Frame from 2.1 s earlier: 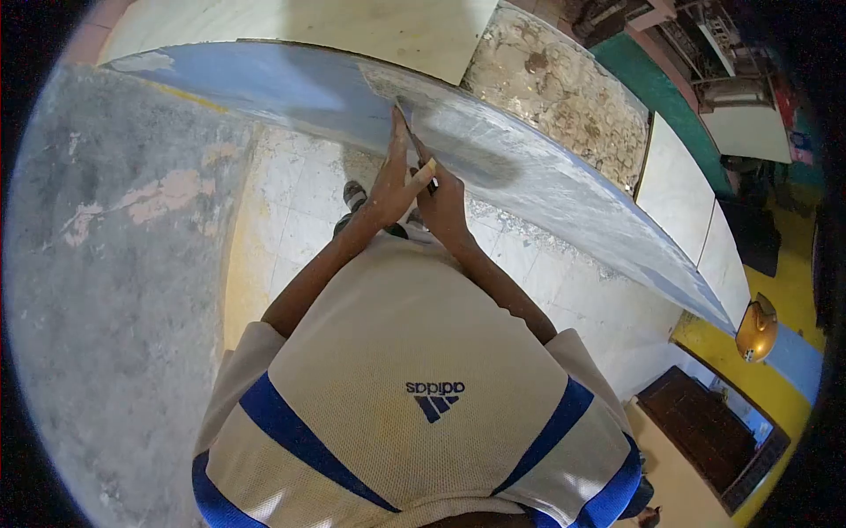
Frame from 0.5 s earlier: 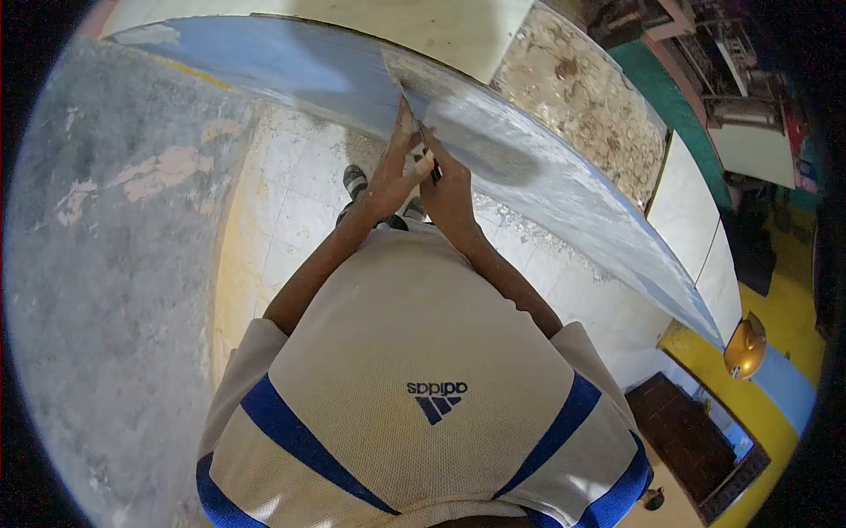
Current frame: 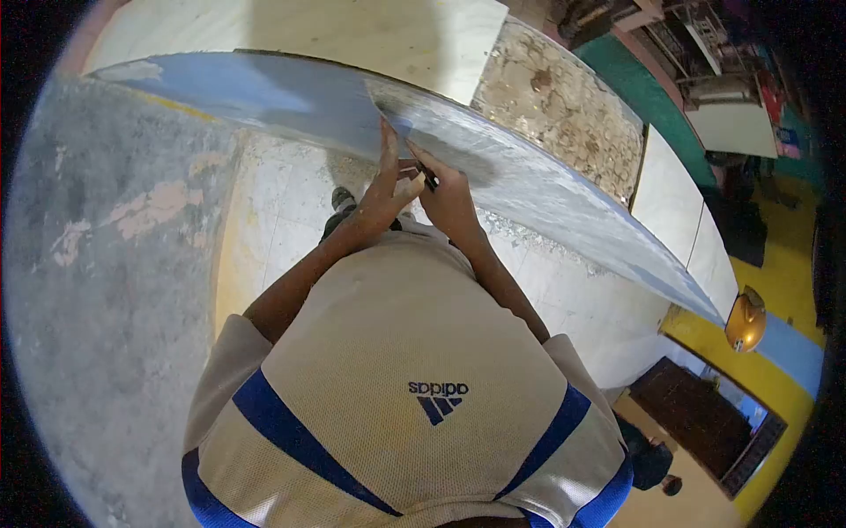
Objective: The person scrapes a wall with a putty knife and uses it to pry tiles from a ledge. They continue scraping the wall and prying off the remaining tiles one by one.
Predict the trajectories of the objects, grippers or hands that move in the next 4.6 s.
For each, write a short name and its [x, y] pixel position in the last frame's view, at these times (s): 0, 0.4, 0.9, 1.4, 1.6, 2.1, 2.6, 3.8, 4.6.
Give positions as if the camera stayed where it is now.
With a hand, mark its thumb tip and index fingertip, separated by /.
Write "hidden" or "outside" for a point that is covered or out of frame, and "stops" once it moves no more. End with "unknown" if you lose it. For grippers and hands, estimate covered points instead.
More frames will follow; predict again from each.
putty knife with black handle: [408, 149] [448, 175] [431, 165] [375, 131] [397, 144] [452, 172] [413, 152] [410, 151] [415, 155]
left hand: [426, 180]/[386, 128] [461, 203]/[427, 145] [448, 195]/[411, 136] [389, 154]/[349, 111] [415, 167]/[370, 119] [474, 209]/[431, 142] [431, 186]/[394, 122] [425, 185]/[387, 124] [443, 190]/[393, 129]
right hand: [415, 171]/[412, 137] [450, 199]/[452, 164] [433, 190]/[433, 151] [384, 155]/[376, 128] [408, 168]/[402, 137] [455, 196]/[457, 167] [416, 179]/[416, 145] [412, 176]/[412, 146] [419, 182]/[422, 149]

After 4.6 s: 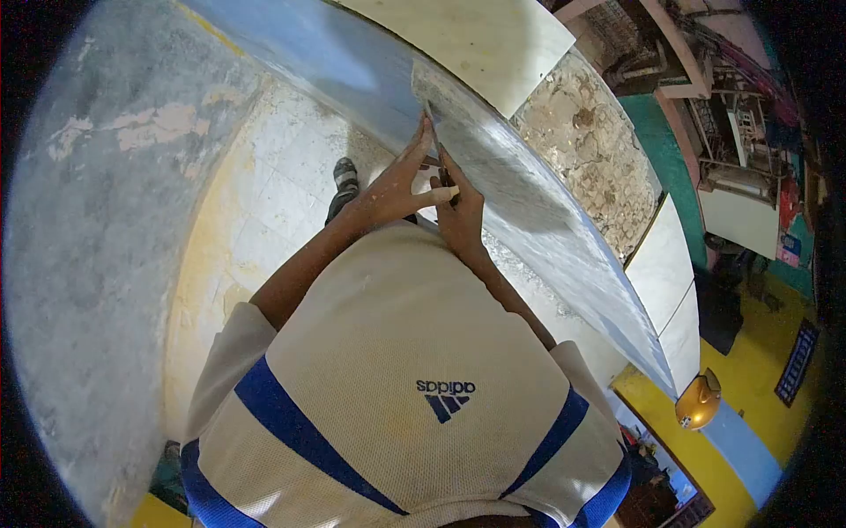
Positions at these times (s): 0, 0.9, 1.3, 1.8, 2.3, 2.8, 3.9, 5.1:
putty knife with black handle: [438, 150] [397, 108] [437, 150] [405, 122] [464, 174] [458, 170] [451, 173] [434, 168]
left hand: [455, 194]/[423, 118] [407, 140]/[378, 83] [438, 192]/[421, 114] [423, 154]/[390, 98] [476, 217]/[449, 139] [471, 222]/[447, 149] [450, 211]/[441, 146] [440, 203]/[424, 129]
right hand: [433, 179]/[445, 146] [400, 140]/[400, 103] [436, 174]/[442, 141] [411, 153]/[412, 110] [456, 205]/[468, 166] [450, 200]/[464, 160] [438, 209]/[452, 165] [422, 194]/[435, 155]

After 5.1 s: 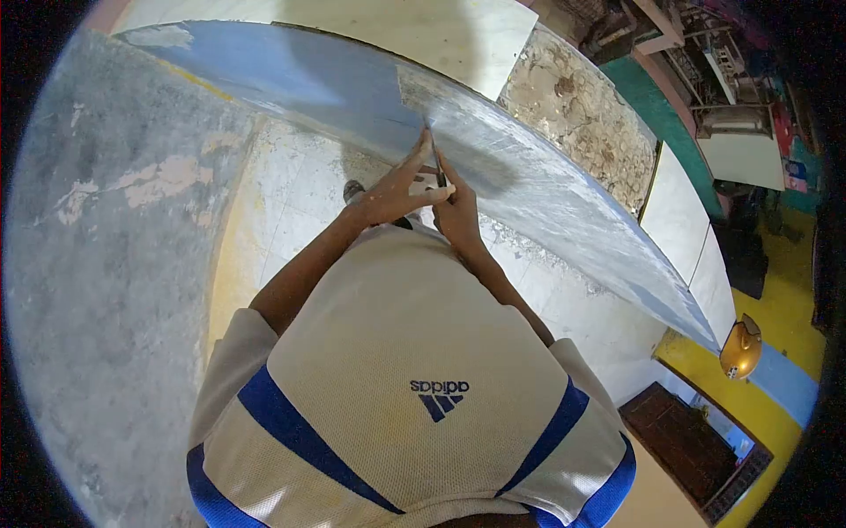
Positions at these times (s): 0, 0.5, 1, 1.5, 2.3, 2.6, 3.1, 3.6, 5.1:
putty knife with black handle: [438, 164] [452, 164] [444, 156] [413, 154] [427, 156] [400, 126] [452, 164] [456, 166] [448, 161]
left hand: [450, 194]/[420, 129] [472, 191]/[441, 141] [459, 190]/[431, 132] [434, 182]/[403, 130] [452, 188]/[415, 133] [424, 159]/[386, 111] [463, 203]/[437, 140] [477, 205]/[439, 142] [468, 199]/[437, 137]
right hand: [431, 191]/[436, 152] [448, 197]/[454, 158] [444, 189]/[447, 147] [415, 187]/[418, 151] [426, 181]/[429, 147] [408, 156]/[401, 120] [454, 195]/[450, 156] [453, 195]/[457, 156] [449, 190]/[450, 151]

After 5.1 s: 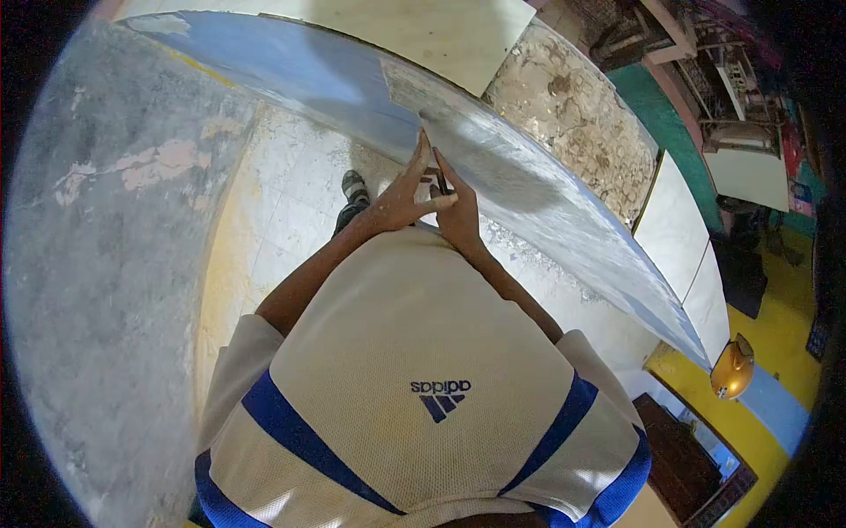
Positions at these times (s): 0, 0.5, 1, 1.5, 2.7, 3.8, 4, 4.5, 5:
putty knife with black handle: [434, 158] [378, 121] [419, 147] [412, 143] [425, 153] [442, 167] [444, 168] [435, 158] [423, 157]
left hand: [451, 199]/[423, 133] [403, 152]/[362, 102] [434, 187]/[405, 123] [434, 181]/[395, 119] [407, 128]/[425, 152] [426, 133]/[443, 162] [427, 136]/[444, 164] [417, 127]/[432, 155] [409, 126]/[423, 156]
right hand: [433, 188]/[437, 148] [377, 148]/[377, 104] [420, 180]/[421, 138] [414, 175]/[413, 132] [428, 185]/[426, 173] [444, 193]/[447, 186] [448, 193]/[448, 186] [435, 187]/[437, 185] [424, 188]/[423, 174]

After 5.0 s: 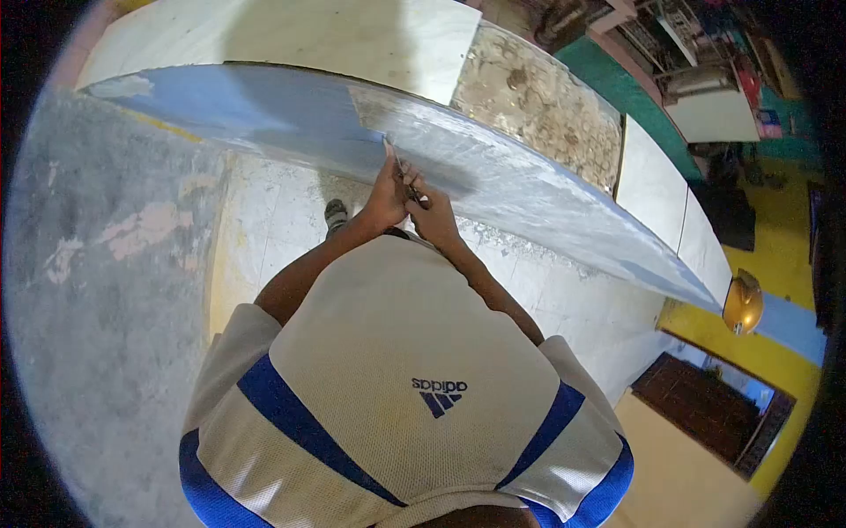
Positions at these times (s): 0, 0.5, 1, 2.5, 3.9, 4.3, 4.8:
putty knife with black handle: [402, 173] [394, 162] [409, 170] [402, 167] [387, 164] [392, 167] [399, 189]
left hand: [384, 146]/[402, 172] [373, 141]/[396, 160] [387, 144]/[407, 165] [384, 149]/[402, 163] [366, 141]/[382, 158] [371, 144]/[389, 161] [383, 168]/[401, 172]
right hand: [409, 202]/[406, 189] [398, 186]/[396, 170] [419, 198]/[419, 180] [408, 192]/[407, 176] [388, 187]/[389, 178] [391, 190]/[391, 173] [401, 210]/[401, 180]

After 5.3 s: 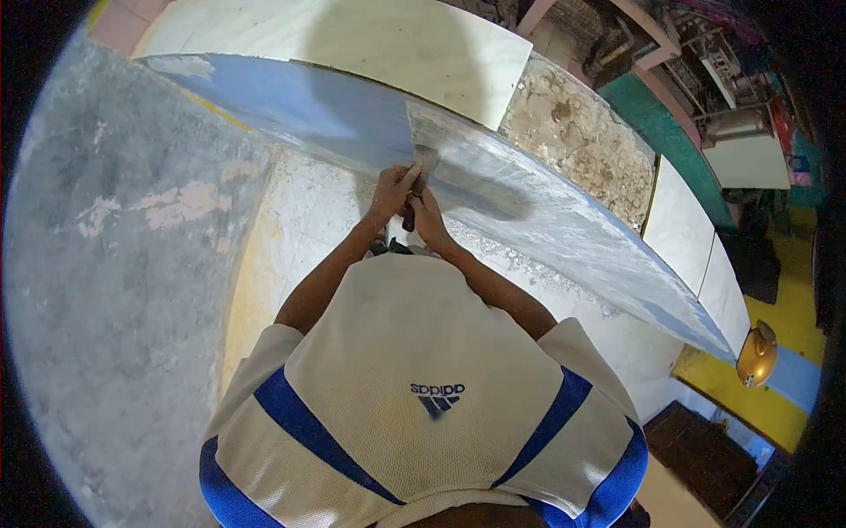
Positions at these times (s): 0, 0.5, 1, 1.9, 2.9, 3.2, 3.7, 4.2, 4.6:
putty knife with black handle: [419, 181] [409, 179] [413, 165] [406, 172] [410, 169] [409, 168] [413, 164] [411, 157] [409, 157]
left hand: [418, 168]/[419, 176] [410, 164]/[409, 170] [409, 153]/[409, 154] [403, 166]/[413, 160] [403, 160]/[411, 157] [402, 158]/[411, 153] [406, 153]/[415, 149] [405, 146]/[409, 145] [404, 147]/[407, 148]
right hand: [412, 194]/[407, 187] [401, 189]/[396, 184] [408, 176]/[401, 174] [405, 174]/[392, 184] [405, 175]/[399, 188] [404, 171]/[394, 181] [407, 164]/[398, 174] [403, 159]/[388, 170] [403, 159]/[390, 172]

